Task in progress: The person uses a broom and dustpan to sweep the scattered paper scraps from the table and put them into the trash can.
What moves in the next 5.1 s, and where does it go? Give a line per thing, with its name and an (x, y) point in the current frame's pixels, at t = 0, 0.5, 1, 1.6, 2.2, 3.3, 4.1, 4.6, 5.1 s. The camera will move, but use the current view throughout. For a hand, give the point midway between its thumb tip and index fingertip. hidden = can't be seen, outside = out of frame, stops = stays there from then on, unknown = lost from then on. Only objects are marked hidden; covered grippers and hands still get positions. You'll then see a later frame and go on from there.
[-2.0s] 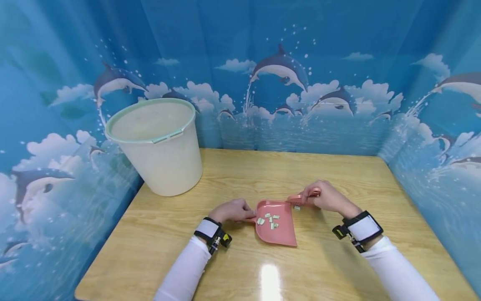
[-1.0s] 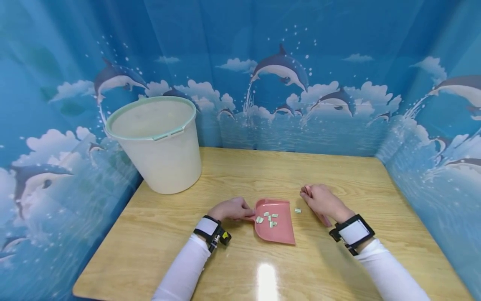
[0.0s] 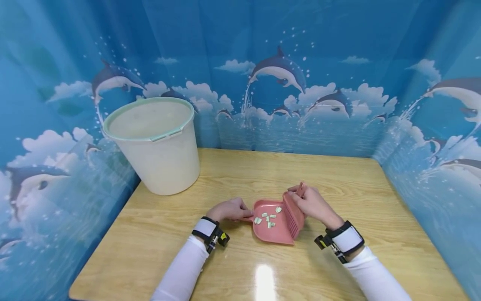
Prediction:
pink dustpan: (272, 222) (269, 222) (259, 220) (239, 205) (224, 182) (196, 134) (159, 113) (151, 116) (152, 119)
pink hand broom: (294, 213) (282, 217) (301, 211) (307, 221) (310, 223) (306, 223) stops
pile of pale green paper scraps: (266, 220) (263, 219) (249, 217) (229, 204) (213, 183) (184, 138) (149, 117) (144, 122) (155, 136)
left hand: (249, 218) (250, 218) (237, 218) (215, 205) (200, 185) (170, 138) (135, 121) (126, 126) (132, 132)
right hand: (292, 200) (280, 198) (303, 190) (307, 200) (310, 201) (308, 202) (310, 203) stops

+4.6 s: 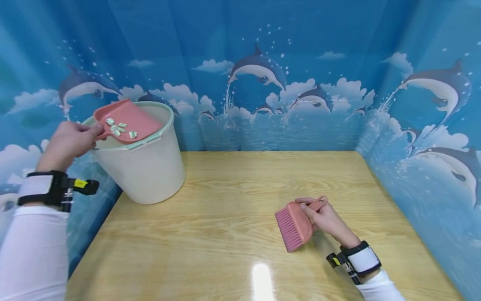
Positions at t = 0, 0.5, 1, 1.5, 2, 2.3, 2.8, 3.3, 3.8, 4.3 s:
pink dustpan: (126, 121) (127, 125) (129, 125) (128, 126) (121, 106) (139, 102) (188, 130) (232, 192) (252, 214) (254, 219)
pink hand broom: (295, 225) (294, 225) (294, 225) (295, 225) (294, 225) (294, 225) (293, 225) (293, 225) (294, 226) (291, 212)
pile of pale green paper scraps: (119, 128) (133, 142) hidden hidden hidden hidden hidden hidden hidden hidden
left hand: (99, 134) (105, 140) (105, 142) (104, 141) (95, 129) (114, 116) (166, 142) (209, 195) (229, 213) (232, 217)

